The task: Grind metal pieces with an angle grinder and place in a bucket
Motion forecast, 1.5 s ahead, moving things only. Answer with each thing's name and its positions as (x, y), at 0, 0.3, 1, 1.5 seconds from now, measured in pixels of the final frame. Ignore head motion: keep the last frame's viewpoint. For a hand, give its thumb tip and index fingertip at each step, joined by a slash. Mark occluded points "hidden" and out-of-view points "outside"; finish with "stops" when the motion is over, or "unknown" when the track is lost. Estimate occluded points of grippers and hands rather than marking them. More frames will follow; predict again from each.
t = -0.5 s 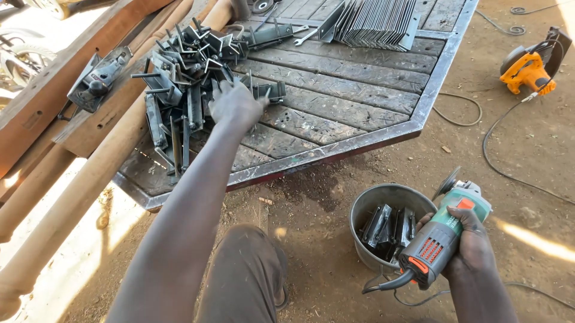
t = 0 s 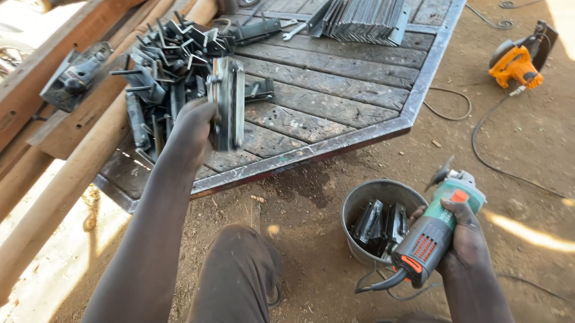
teal and black angle grinder: (438, 224) (432, 232) (426, 220) (397, 228)
steel bracket with bolts: (226, 104) (346, 224) (360, 197) (355, 193)
left hand: (218, 119)/(216, 117) (339, 193)/(350, 206) (364, 173)/(368, 190) (352, 173)/(360, 183)
right hand: (442, 204)/(438, 201) (431, 211)/(426, 213) (405, 217)/(432, 210) (375, 236)/(393, 218)

